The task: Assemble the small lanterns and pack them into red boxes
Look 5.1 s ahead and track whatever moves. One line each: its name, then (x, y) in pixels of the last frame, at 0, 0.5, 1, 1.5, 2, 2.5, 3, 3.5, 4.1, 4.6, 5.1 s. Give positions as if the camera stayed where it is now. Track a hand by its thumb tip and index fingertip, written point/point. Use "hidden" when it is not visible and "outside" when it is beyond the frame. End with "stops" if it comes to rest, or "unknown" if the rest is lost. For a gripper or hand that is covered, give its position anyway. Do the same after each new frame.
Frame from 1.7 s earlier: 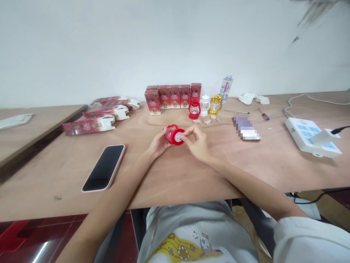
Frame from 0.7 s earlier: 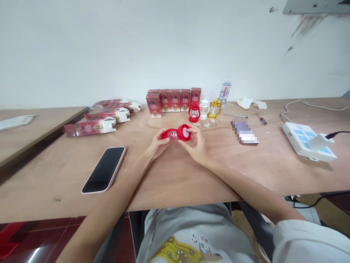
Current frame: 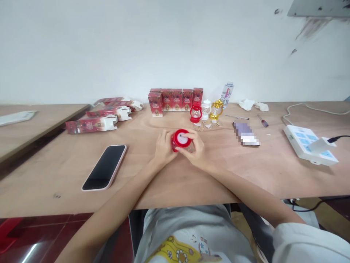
red mini lantern: (180, 140) (180, 141) (179, 140) (179, 141) (170, 133) (172, 134) (173, 134) (174, 135) (175, 135) stops
small plastic tab: hidden hidden hidden hidden hidden hidden hidden (190, 138) (191, 133) (183, 134) (183, 136)
right hand: (177, 148)/(182, 136) (177, 148)/(180, 137) (176, 149)/(177, 138) (177, 149)/(179, 136) (188, 138)/(182, 135) (188, 139)/(185, 139) (188, 139)/(187, 140) (190, 139)/(190, 139) (192, 134)/(190, 135) (185, 135)/(185, 134) (185, 136)/(185, 135)

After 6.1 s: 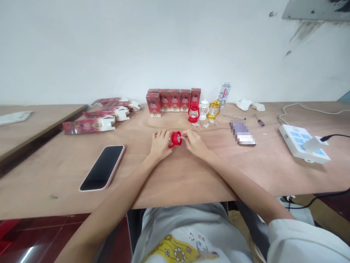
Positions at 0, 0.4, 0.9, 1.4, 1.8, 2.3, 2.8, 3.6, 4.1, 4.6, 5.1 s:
red mini lantern: (173, 139) (174, 139) (174, 138) (173, 140) (174, 140) (175, 143) (169, 135) (160, 131) (165, 133) (168, 133) (168, 135)
thin wire lantern handle: hidden hidden hidden hidden hidden hidden (180, 146) (177, 139) (179, 137) (182, 138) (183, 137)
left hand: (169, 146)/(173, 134) (170, 145)/(173, 133) (169, 145)/(173, 133) (168, 145)/(173, 134) (168, 146)/(174, 135) (169, 148)/(176, 138) (167, 140)/(168, 130) (161, 130)/(153, 125) (166, 131)/(160, 128) (167, 132)/(165, 128) (167, 133)/(166, 129)

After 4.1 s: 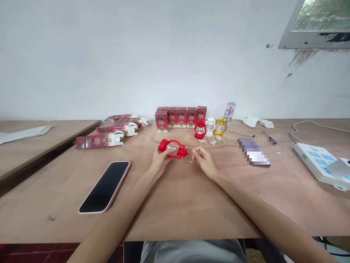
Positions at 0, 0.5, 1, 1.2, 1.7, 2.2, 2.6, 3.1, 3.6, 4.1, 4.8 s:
red mini lantern: (173, 150) (176, 150) (176, 152) (177, 152) (176, 150) (175, 150) (178, 151) (182, 153) (187, 153) (199, 147) (199, 147)
red cardboard box: (100, 140) (100, 140) (100, 140) (100, 140) (100, 140) (100, 140) (100, 140) (100, 140) (100, 140) (100, 143) (167, 144)
thin wire lantern handle: (187, 155) (190, 155) (191, 154) (191, 155) (192, 156) (194, 150) (196, 151) (197, 150) hidden hidden hidden
left hand: (174, 148)/(168, 144) (175, 149)/(172, 144) (175, 150)/(174, 146) (176, 150)/(175, 147) (176, 150)/(172, 144) (176, 147)/(173, 145) (173, 147)/(173, 147) (178, 149)/(174, 150) (188, 160)/(181, 153) (126, 146)/(127, 133) (168, 153)/(168, 139)
right hand: (193, 151)/(193, 154) (193, 150)/(194, 154) (193, 150)/(194, 153) (193, 150)/(193, 153) (192, 150)/(192, 154) (195, 146)/(195, 149) (199, 146)/(198, 147) (199, 149)/(196, 145) (191, 153)/(190, 145) (195, 150)/(201, 141) (186, 168)/(184, 153)

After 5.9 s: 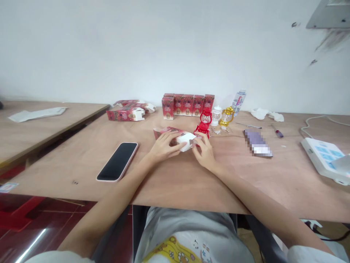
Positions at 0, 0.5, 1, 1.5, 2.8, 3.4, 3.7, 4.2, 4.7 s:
red mini lantern: (202, 131) (202, 131) (202, 131) (202, 131) (202, 131) (203, 135) (208, 113) (179, 122) (180, 132)
red cardboard box: (173, 137) (172, 140) (171, 140) (172, 142) (183, 133) (177, 140) (177, 138) (174, 141) (172, 143)
left hand: (180, 149)/(186, 144) (183, 150)/(185, 143) (181, 149)/(181, 144) (186, 153)/(187, 146) (183, 141)/(173, 123) (183, 143)/(168, 129) (184, 145)/(169, 130) (184, 145)/(170, 130) (184, 146)/(169, 125)
right hand: (194, 146)/(190, 140) (191, 146)/(190, 141) (191, 144)/(189, 143) (185, 150)/(189, 145) (185, 151)/(184, 145) (200, 137)/(203, 125) (209, 115)/(226, 95) (178, 128)/(177, 111) (181, 126)/(176, 126)

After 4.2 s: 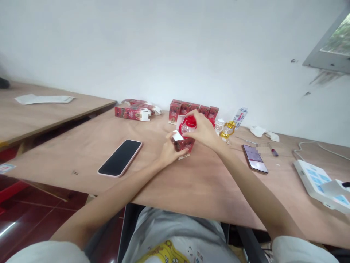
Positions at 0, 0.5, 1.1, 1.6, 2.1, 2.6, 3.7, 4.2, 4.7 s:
red mini lantern: (189, 128) (186, 137) (187, 141) (192, 142) (191, 142) (191, 140) hidden hidden hidden
red cardboard box: (184, 145) (185, 145) (187, 149) (189, 150) (189, 151) (189, 151) (187, 145) (182, 116) (184, 116)
left hand: (187, 151)/(175, 134) (187, 151)/(175, 129) (188, 156)/(187, 139) (189, 157)/(191, 138) (189, 157)/(189, 136) (189, 156)/(191, 133) (188, 152)/(181, 131) (182, 152)/(178, 143) (182, 152)/(179, 143)
right hand: (185, 134)/(187, 118) (189, 132)/(184, 131) (195, 132)/(193, 119) (190, 124)/(189, 123) (196, 128)/(186, 126) (193, 126)/(187, 123) (191, 149)/(186, 136) (188, 122)/(183, 108) (207, 122)/(207, 121)

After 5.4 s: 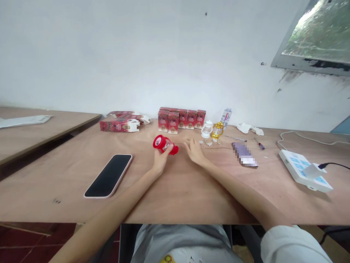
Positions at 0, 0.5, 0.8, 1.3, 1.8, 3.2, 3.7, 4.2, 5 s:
red mini lantern: (166, 145) (168, 146) (166, 146) (169, 148) (170, 150) (178, 160) (179, 160) (177, 157) (180, 161)
left hand: (173, 145)/(170, 142) (174, 146)/(170, 144) (170, 144)/(166, 142) (169, 149)/(167, 139) (168, 151)/(169, 141) (180, 161)/(183, 150) (180, 162)/(183, 151) (178, 159)/(180, 150) (182, 163)/(183, 154)
right hand: (186, 144)/(185, 143) (194, 146)/(193, 143) (186, 158)/(184, 151) (190, 159)/(185, 151) (189, 159)/(185, 155) (185, 159)/(182, 162) (186, 157)/(183, 158) (188, 160)/(188, 159) (184, 159)/(181, 158)

